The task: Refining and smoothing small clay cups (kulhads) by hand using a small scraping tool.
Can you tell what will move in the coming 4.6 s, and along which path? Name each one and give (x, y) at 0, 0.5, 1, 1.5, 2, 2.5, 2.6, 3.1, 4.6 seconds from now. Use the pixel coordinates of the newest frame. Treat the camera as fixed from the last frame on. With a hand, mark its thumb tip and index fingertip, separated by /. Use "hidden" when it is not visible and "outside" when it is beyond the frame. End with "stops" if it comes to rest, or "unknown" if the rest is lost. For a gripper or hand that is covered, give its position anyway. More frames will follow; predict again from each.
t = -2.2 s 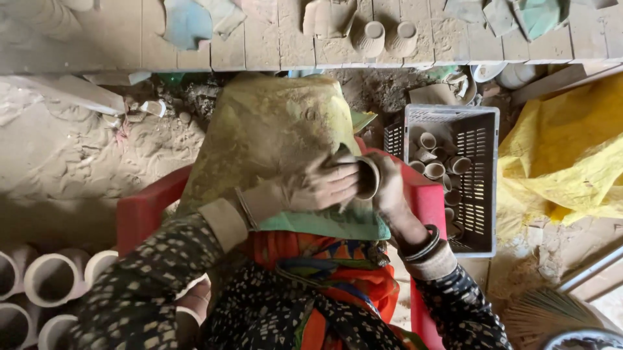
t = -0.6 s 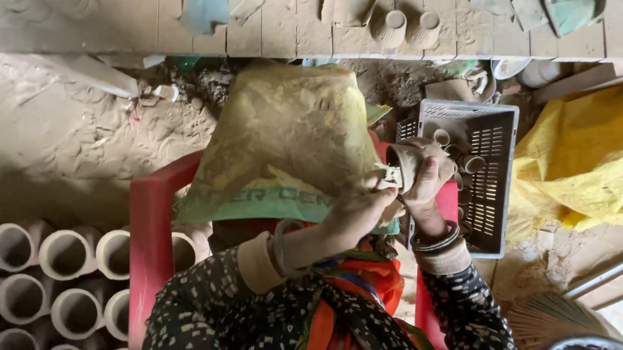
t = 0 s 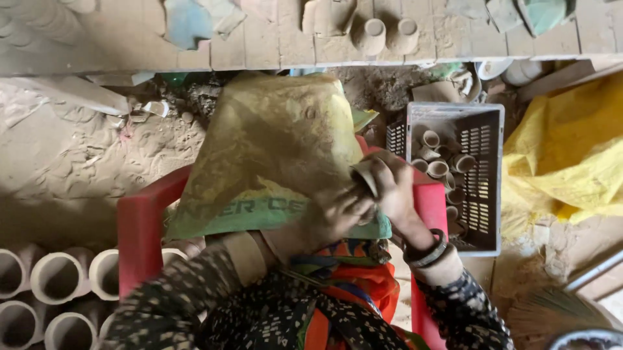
small clay cup: (370, 178) (373, 177) (378, 183) (377, 170) (385, 188) (377, 176) (369, 174) (369, 181) (376, 172)
worn beige sandpaper piece: (362, 201) (360, 185) (371, 193) (331, 178) (369, 162) (370, 202) (351, 188) (364, 183) (360, 191)
left hand: (357, 198)/(363, 186) (361, 189)/(371, 183) (366, 194)/(374, 182) (331, 179)/(341, 165) (380, 196)/(386, 188) (363, 194)/(367, 191) (360, 194)/(362, 189) (370, 204)/(372, 194) (364, 196)/(364, 194)
right hand: (375, 163)/(364, 158) (384, 161)/(369, 153) (383, 180)/(369, 166) (399, 145)/(370, 146) (392, 156)/(362, 157) (376, 164)/(382, 152) (369, 163)/(374, 157) (377, 154)/(361, 161) (374, 166)/(363, 159)

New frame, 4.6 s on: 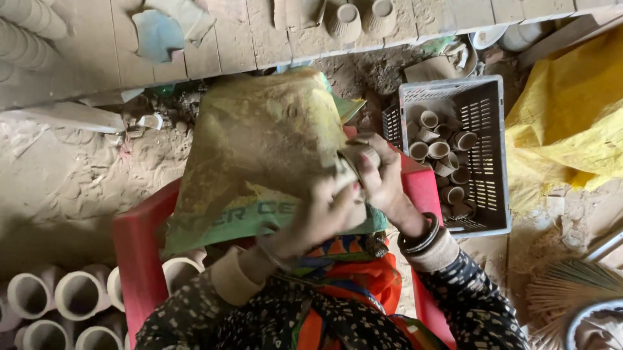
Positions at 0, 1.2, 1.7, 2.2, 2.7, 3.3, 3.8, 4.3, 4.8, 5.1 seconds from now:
small clay cup: (360, 161) (346, 166) (347, 170) (350, 178) (378, 155) (384, 173) (336, 165) (383, 163) (369, 160) (366, 164)
worn beige sandpaper piece: (347, 183) (331, 178) (332, 192) (346, 196) (301, 163) (293, 181) (320, 204) (286, 150) (337, 206) (358, 229)
left hand: (350, 188)/(351, 185) (343, 181)/(344, 179) (341, 187)/(345, 186) (345, 193)/(346, 185) (302, 152)/(304, 137) (285, 173)/(286, 176) (289, 160)/(311, 141) (257, 149)/(283, 130) (319, 191)/(331, 165) (345, 200)/(366, 173)
right hand: (356, 155)/(346, 149) (354, 144)/(339, 155) (351, 149)/(338, 161) (351, 153)/(337, 166) (396, 129)/(355, 147) (392, 136)/(359, 158) (344, 168)/(348, 159) (390, 150)/(378, 140) (385, 142)/(364, 140) (389, 142)/(361, 143)

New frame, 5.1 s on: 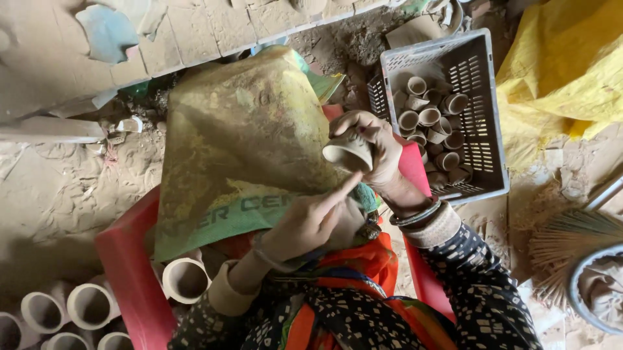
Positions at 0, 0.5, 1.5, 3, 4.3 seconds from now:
small clay cup: (349, 153) (357, 152) (359, 146) (349, 135) (291, 154)
worn beige sandpaper piece: (348, 222) (355, 217) (321, 168) (303, 147) (287, 128)
left hand: (331, 193)/(349, 164) (346, 196)/(355, 163) (318, 164)/(316, 150) (301, 157)/(297, 136) (290, 147)/(280, 112)
right hand: (371, 126)/(343, 131) (355, 164)/(354, 132) (383, 115)/(344, 120) (367, 110)/(335, 112) (291, 125)/(279, 152)

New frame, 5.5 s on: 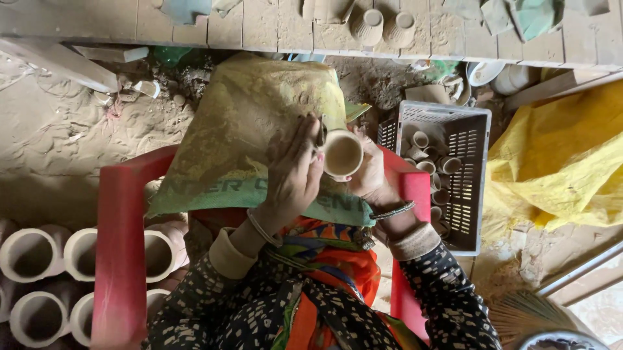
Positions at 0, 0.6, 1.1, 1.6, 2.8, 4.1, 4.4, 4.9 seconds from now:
small clay cup: (342, 154) (358, 157) (369, 157) (345, 159) (351, 158) (346, 157) (343, 163) (349, 162)
worn beige sandpaper piece: (319, 136) (305, 146) (321, 145) (337, 139) (335, 133) (310, 151) (315, 127) (327, 135)
left hand: (319, 154)/(312, 121) (351, 166)/(349, 129) (366, 175)/(371, 139) (338, 152)/(340, 122) (347, 144)/(350, 137) (306, 128)/(312, 124) (312, 133)/(315, 121) (346, 167)/(351, 147)
right hand: (358, 131)/(332, 137) (367, 137)/(346, 136) (374, 140)/(348, 125) (351, 139)/(336, 134) (360, 134)/(337, 132) (358, 135)/(340, 130) (357, 137)/(340, 126) (353, 137)/(331, 130)

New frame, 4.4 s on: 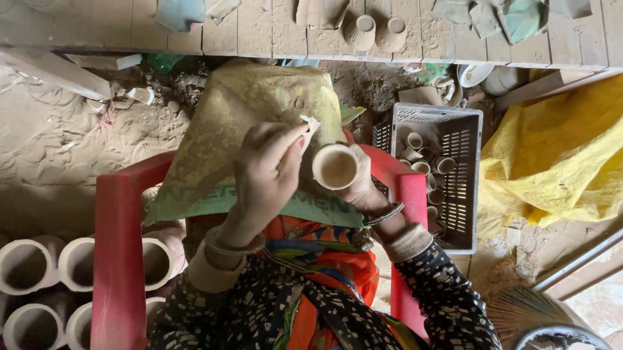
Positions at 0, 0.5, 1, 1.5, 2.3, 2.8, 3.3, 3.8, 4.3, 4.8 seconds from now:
small clay cup: (336, 167) (341, 166) (337, 161) hidden hidden hidden (325, 177) (343, 173) (328, 166) (318, 147)
worn beige sandpaper piece: (305, 134) (317, 141) (312, 138) (304, 153) (291, 181) (308, 177) (305, 160) (316, 158) (304, 150) (297, 168)
left hand: (301, 140)/(304, 128) (338, 172)/(341, 152) (330, 160)/(333, 152) (342, 175)/(343, 163) (351, 179)/(361, 156) (363, 192)/(378, 175) (310, 141)/(324, 136) (328, 160)/(327, 127) (294, 144)/(301, 115) (272, 139)/(284, 115)
right hand: (348, 141)/(331, 131) (344, 141)/(322, 135) (345, 144)/(322, 148) (325, 164)/(318, 148) (325, 172)/(324, 157) (329, 172)/(324, 169) (326, 171)/(324, 163) (359, 147)/(334, 139) (354, 147)/(325, 144) (338, 157)/(327, 129)

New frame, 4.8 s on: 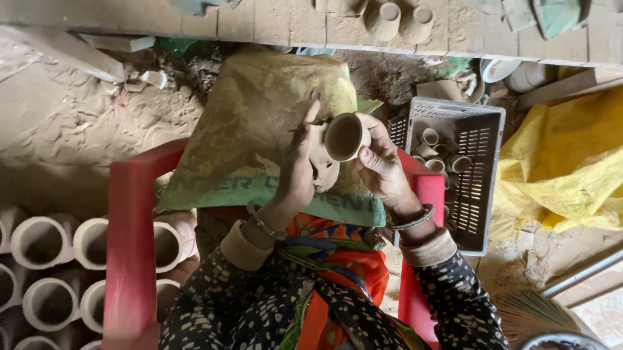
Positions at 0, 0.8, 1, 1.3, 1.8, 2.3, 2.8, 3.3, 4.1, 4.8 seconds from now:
small clay cup: (347, 137) (350, 154) (362, 150) (365, 149) (383, 146) (365, 151) (368, 146) (372, 151) (381, 148) (381, 148)
worn beige sandpaper piece: (322, 157) (329, 150) (327, 154) (330, 154) (342, 146) (340, 129) (321, 148) (343, 168) (352, 171) (333, 159)
left hand: (300, 125)/(312, 102) (312, 131)/(325, 101) (305, 133)/(326, 102) (339, 155)/(345, 118) (367, 154)/(375, 122) (341, 128)/(355, 100) (300, 134)/(321, 113) (347, 168)/(350, 137) (362, 170)/(359, 139) (317, 153)/(332, 129)
right hand: (367, 149)/(357, 119) (337, 182)/(356, 127) (347, 181)/(364, 126) (351, 179)/(366, 124) (360, 173)/(372, 132) (369, 175)/(364, 130) (357, 178)/(370, 122) (345, 175)/(373, 129) (357, 174)/(376, 132) (351, 164)/(387, 127)

